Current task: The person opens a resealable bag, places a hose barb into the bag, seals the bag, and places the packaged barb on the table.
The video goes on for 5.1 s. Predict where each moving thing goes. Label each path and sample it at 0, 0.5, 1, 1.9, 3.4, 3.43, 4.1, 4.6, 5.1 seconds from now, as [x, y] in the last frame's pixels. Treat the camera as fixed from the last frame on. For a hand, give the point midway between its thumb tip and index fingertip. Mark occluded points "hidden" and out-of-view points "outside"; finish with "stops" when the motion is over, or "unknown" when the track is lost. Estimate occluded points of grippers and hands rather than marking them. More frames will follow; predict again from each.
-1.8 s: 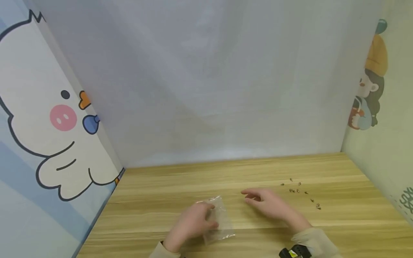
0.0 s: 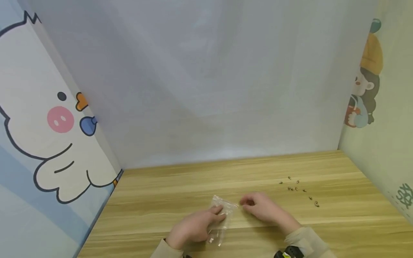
clear resealable plastic bag: [221, 219] [224, 221] [229, 215] [231, 215] [231, 216] [232, 216] [230, 218] stops
left hand: [214, 221] [216, 220] [226, 213] [216, 215] [228, 204] [228, 204] [229, 206] [231, 206] [232, 208]
right hand: [236, 202] [239, 207] [242, 207] [240, 209] [239, 212] [239, 212] [236, 207] [234, 208] [232, 211]

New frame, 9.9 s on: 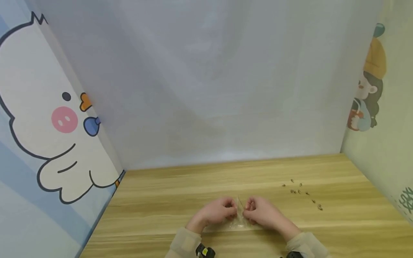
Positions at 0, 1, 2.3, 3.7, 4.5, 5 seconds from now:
right hand: [240, 209] [237, 205] [233, 204] [231, 206] [231, 211] [230, 211]

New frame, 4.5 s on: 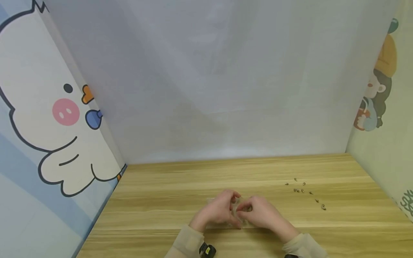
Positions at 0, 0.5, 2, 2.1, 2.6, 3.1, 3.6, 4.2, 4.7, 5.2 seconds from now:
right hand: [233, 209] [232, 209] [235, 210] [235, 210] [238, 207] [256, 197] [279, 191] [303, 190] [316, 202] [315, 203]

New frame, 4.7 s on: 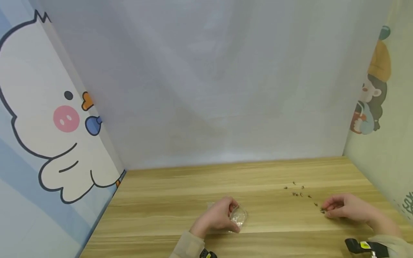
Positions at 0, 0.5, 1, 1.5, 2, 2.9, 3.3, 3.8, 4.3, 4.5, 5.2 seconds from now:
small brass hose barb: [323, 212] [323, 212] [322, 212] [322, 212] [322, 213] [322, 212] [293, 210] [252, 211] [241, 214] [240, 215] [240, 218]
right hand: [315, 206] [315, 207] [314, 208] [314, 208] [314, 207] [313, 207] [286, 206] [248, 208] [237, 211] stops

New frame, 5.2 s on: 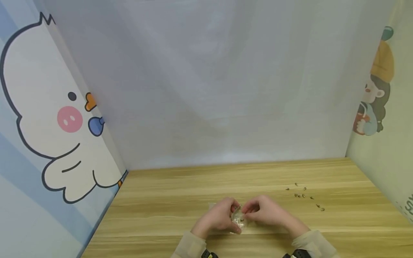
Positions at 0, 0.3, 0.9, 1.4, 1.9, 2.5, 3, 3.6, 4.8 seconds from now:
right hand: [239, 210] [246, 206] [261, 204] [277, 204] [305, 202] [319, 204] [315, 205] stops

